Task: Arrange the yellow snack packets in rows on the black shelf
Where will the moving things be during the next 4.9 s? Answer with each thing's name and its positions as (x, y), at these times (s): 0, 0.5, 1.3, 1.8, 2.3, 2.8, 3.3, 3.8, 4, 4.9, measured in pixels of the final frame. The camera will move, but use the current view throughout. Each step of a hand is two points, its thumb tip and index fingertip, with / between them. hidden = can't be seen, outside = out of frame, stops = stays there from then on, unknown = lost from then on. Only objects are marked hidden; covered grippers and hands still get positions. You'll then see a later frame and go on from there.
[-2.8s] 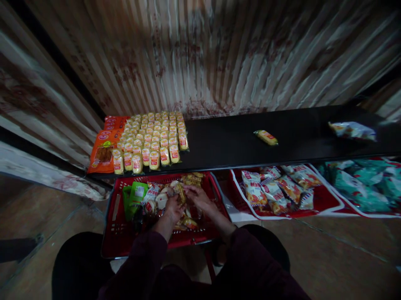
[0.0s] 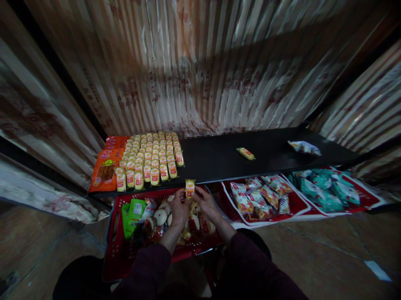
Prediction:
yellow snack packet with red label: (190, 188) (190, 171) (186, 165) (183, 162) stops
left hand: (188, 200)/(186, 191) (188, 186)/(188, 176) (185, 179)/(186, 169) (185, 178)/(186, 167) (187, 180)/(186, 166) (186, 180)/(186, 167) (187, 181)/(185, 166) (187, 181)/(184, 166) stops
right hand: (191, 192)/(188, 186) (191, 174)/(189, 170) (187, 168)/(186, 165) (186, 166)/(184, 163) (185, 166)/(183, 163) (184, 166)/(184, 161) (184, 166)/(183, 161) (183, 166)/(183, 161) (184, 166)/(183, 161) (182, 164)/(184, 157)

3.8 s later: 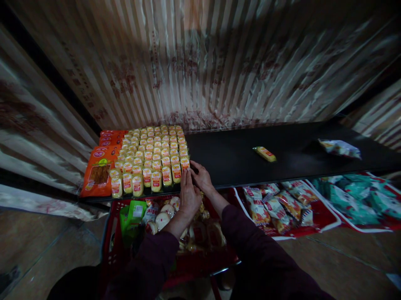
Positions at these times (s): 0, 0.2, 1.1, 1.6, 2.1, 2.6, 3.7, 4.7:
left hand: (194, 189)/(191, 170) (194, 189)/(191, 170) (192, 192)/(191, 171) (182, 191)/(187, 175) (182, 187)/(181, 172) (182, 187)/(181, 171) (190, 180)/(191, 166) (192, 166)/(191, 154)
right hand: (190, 169)/(189, 162) (190, 168)/(189, 161) (188, 167)/(190, 157) (187, 165)/(190, 158) (185, 161)/(189, 155) (184, 161)/(187, 154) (190, 144)/(187, 141) (194, 135)/(188, 135)

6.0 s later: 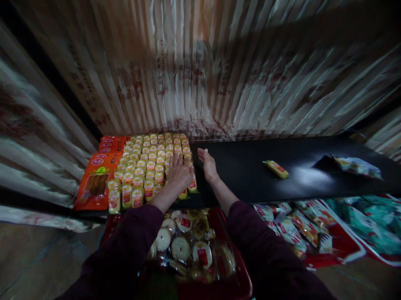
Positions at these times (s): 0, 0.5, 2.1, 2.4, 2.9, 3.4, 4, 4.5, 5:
yellow snack packet with red label: hidden hidden (197, 253) (193, 258) (189, 252) (193, 258) (185, 252) (179, 242) (182, 238)
left hand: (191, 167)/(187, 159) (178, 265)/(181, 253) unknown
right hand: (206, 150)/(197, 149) (196, 244)/(190, 237) (196, 279)/(190, 273) (194, 257)/(194, 250) (193, 251)/(195, 239) (193, 245)/(190, 239) (186, 251)/(183, 234) (188, 256)/(184, 237) (189, 254)/(186, 239)

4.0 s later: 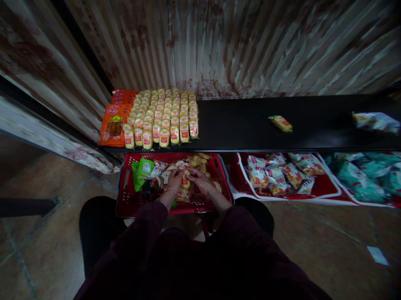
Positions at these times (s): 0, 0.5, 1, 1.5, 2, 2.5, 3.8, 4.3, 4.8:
yellow snack packet with red label: (185, 179) (182, 173) (184, 171) (184, 169) (181, 172) (182, 172) (182, 176) (188, 175) (188, 176)

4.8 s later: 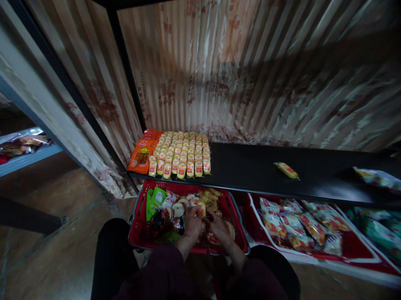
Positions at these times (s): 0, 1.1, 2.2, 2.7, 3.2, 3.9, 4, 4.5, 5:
yellow snack packet with red label: (200, 210) (202, 187) (210, 171) stops
right hand: (200, 215)/(197, 209) (201, 191)/(199, 185) unknown

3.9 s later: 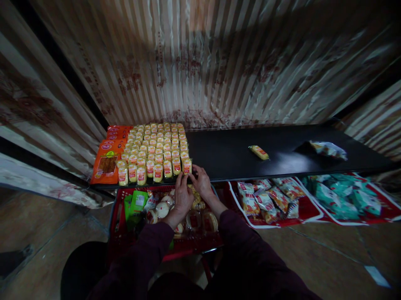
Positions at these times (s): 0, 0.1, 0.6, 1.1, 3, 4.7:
left hand: (186, 189)/(188, 175) (186, 189)/(188, 175) (187, 189)/(188, 175) (185, 189)/(186, 176) (170, 233)/(169, 231) (187, 212)/(187, 204)
right hand: (190, 173)/(191, 167) (190, 174)/(190, 167) (190, 173)/(190, 167) (189, 174)/(191, 167) (197, 224)/(194, 223) (191, 204)/(189, 200)

